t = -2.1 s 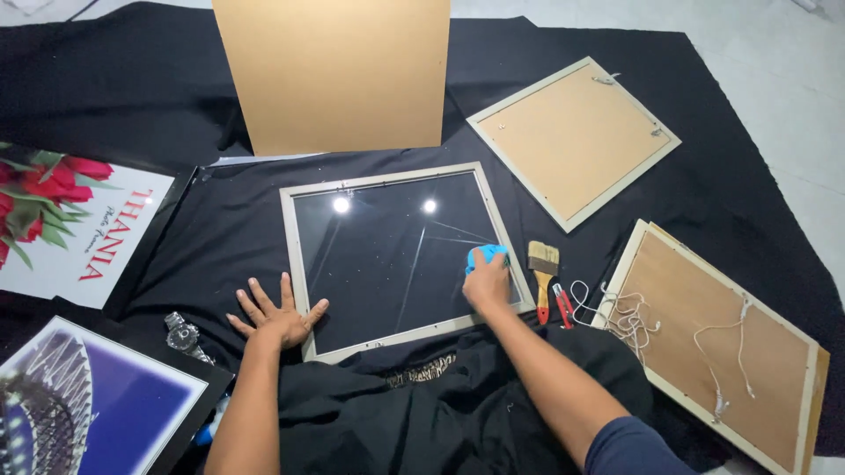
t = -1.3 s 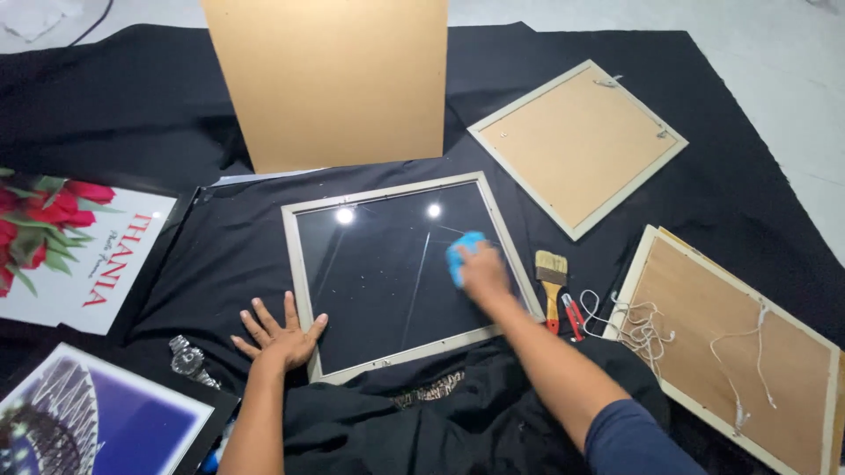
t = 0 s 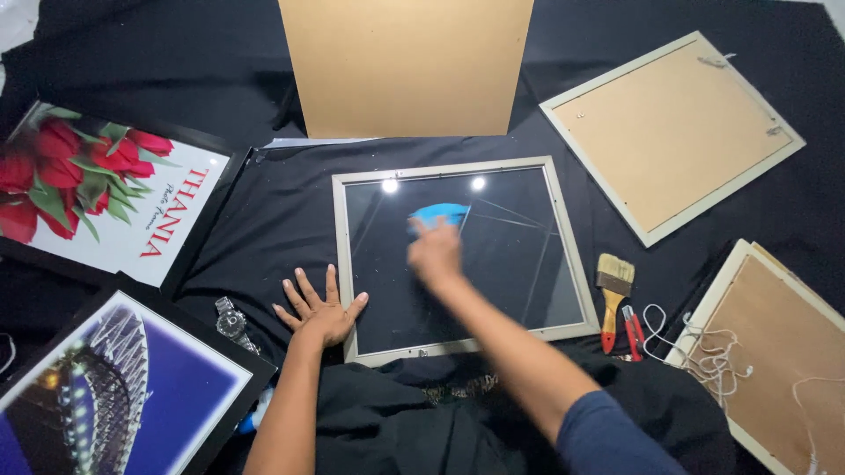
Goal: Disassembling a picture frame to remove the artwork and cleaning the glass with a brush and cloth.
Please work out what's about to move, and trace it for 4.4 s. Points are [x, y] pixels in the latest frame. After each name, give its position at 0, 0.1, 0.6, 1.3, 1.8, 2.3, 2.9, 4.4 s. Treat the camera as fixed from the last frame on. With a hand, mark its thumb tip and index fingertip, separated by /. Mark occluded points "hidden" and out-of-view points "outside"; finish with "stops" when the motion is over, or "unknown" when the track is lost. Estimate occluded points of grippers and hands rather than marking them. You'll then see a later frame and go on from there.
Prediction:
blue cleaning cloth: [440, 216] [381, 223] [468, 181] [410, 294] [524, 257] [424, 292] [432, 287] [506, 180]
right hand: [420, 244]/[413, 224] [369, 267]/[356, 243] [464, 207]/[446, 191] [392, 332]/[384, 315] [499, 276]/[489, 263] [419, 319]/[409, 304] [412, 332]/[400, 306] [507, 206]/[506, 181]

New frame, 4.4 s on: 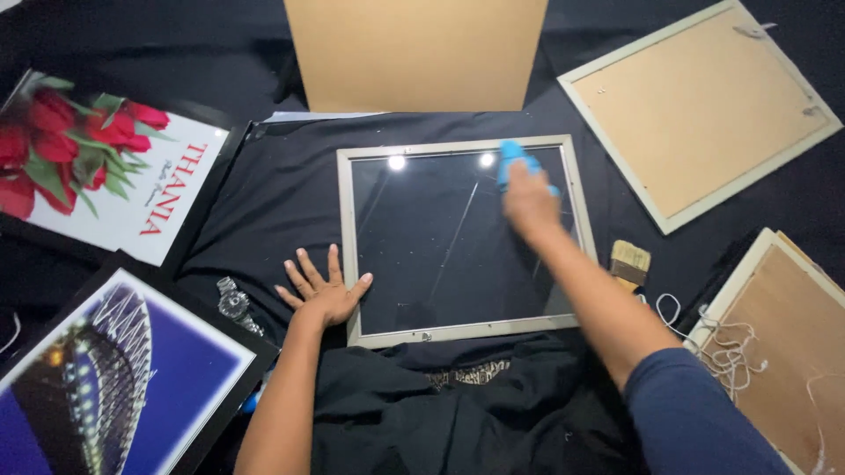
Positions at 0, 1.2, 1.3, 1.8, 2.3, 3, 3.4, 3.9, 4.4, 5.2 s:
blue cleaning cloth: [519, 164] [502, 287] [521, 280] [642, 266] [655, 274] stops
paintbrush with red-tipped wooden handle: [626, 276] [626, 276] [626, 276] [626, 276] [603, 281] [652, 287] [709, 309] [589, 306] [432, 339] [424, 332]
left hand: [366, 275]/[329, 248] [355, 272]/[317, 249] [361, 271]/[317, 251] [436, 341]/[427, 337] [432, 356]/[421, 352] [435, 346]/[421, 338] [439, 349]/[427, 339] [442, 353]/[430, 339] [442, 373]/[439, 365] [413, 312]/[401, 301]
right hand: [518, 191]/[518, 164] [524, 293]/[512, 280] [564, 274]/[551, 256] [660, 269]/[684, 246] [570, 306]/[593, 285] [650, 292]/[637, 291] [742, 292]/[729, 301] [579, 278]/[577, 293] [432, 311]/[429, 312] [434, 324]/[435, 325]

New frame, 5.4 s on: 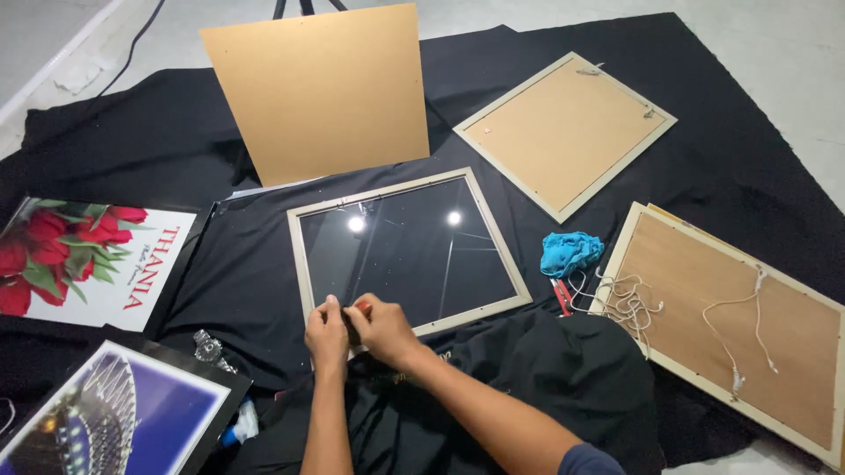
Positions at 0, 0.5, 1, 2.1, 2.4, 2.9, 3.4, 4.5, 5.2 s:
paintbrush with red-tipped wooden handle: [358, 317] [484, 259] [364, 315] [372, 292] [494, 233] [342, 266] [316, 194] [336, 290] [371, 303]
left hand: [332, 297]/[334, 305] [350, 291]/[345, 298] [338, 289]/[336, 298] [325, 280]/[329, 289] [369, 286]/[351, 285] [312, 272]/[299, 276] [308, 271]/[297, 272] [318, 293]/[316, 302] [317, 292]/[322, 301]
right hand: [350, 313]/[355, 315] [478, 256]/[478, 259] [360, 323]/[361, 317] [375, 290]/[372, 290] [494, 227]/[493, 225] [325, 277]/[338, 285] [316, 177]/[322, 185] [330, 296]/[331, 295] [460, 276]/[460, 281]

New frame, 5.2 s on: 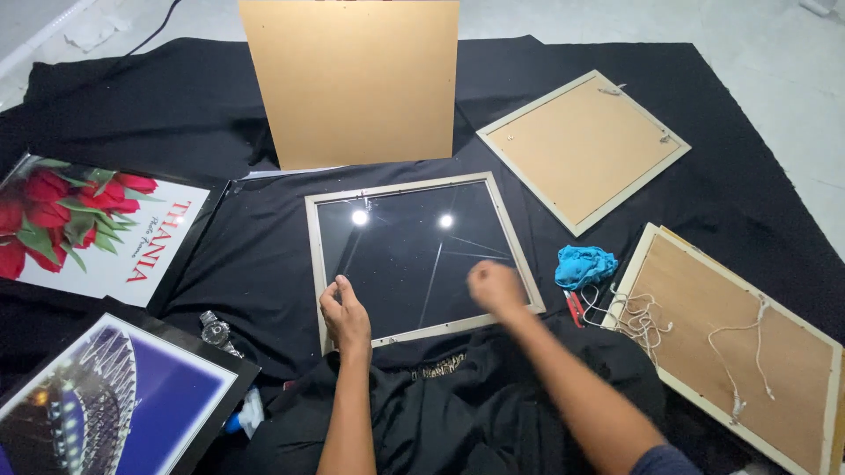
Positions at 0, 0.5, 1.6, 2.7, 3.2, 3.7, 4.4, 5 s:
paintbrush with red-tipped wooden handle: [388, 295] [410, 306] [491, 249] [471, 208] [352, 232] [459, 210] [488, 230] [407, 316]
left hand: [338, 278]/[339, 288] [332, 281]/[337, 289] [328, 275]/[336, 282] [327, 270]/[324, 278] [320, 274]/[320, 282] [325, 269]/[331, 278] [317, 271]/[323, 279] [307, 296]/[322, 305]
right hand: [478, 277]/[476, 282] [415, 296]/[414, 296] [499, 241]/[495, 240] [470, 211]/[471, 207] [350, 229]/[345, 227] [462, 209]/[459, 212] [493, 230]/[488, 224] [410, 320]/[401, 317]

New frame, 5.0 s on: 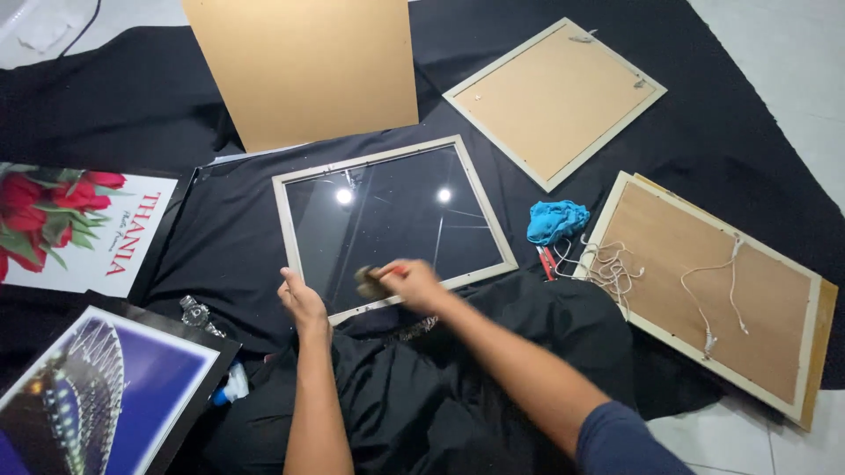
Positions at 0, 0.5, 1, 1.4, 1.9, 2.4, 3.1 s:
paintbrush with red-tipped wooden handle: [380, 278] [484, 232] [469, 186] [442, 146] [302, 192] [357, 280] [399, 277]
left hand: [282, 268]/[300, 277] [295, 260]/[306, 272] [311, 249]/[310, 264] [319, 247]/[317, 258] [307, 247]/[307, 255] [300, 253]/[303, 261] [324, 252]/[333, 263]
right hand: [383, 282]/[375, 281] [480, 225]/[482, 232] [460, 173]/[470, 175] [439, 145]/[435, 145] [300, 195]/[295, 192] [347, 286]/[340, 285] [395, 289]/[391, 282]

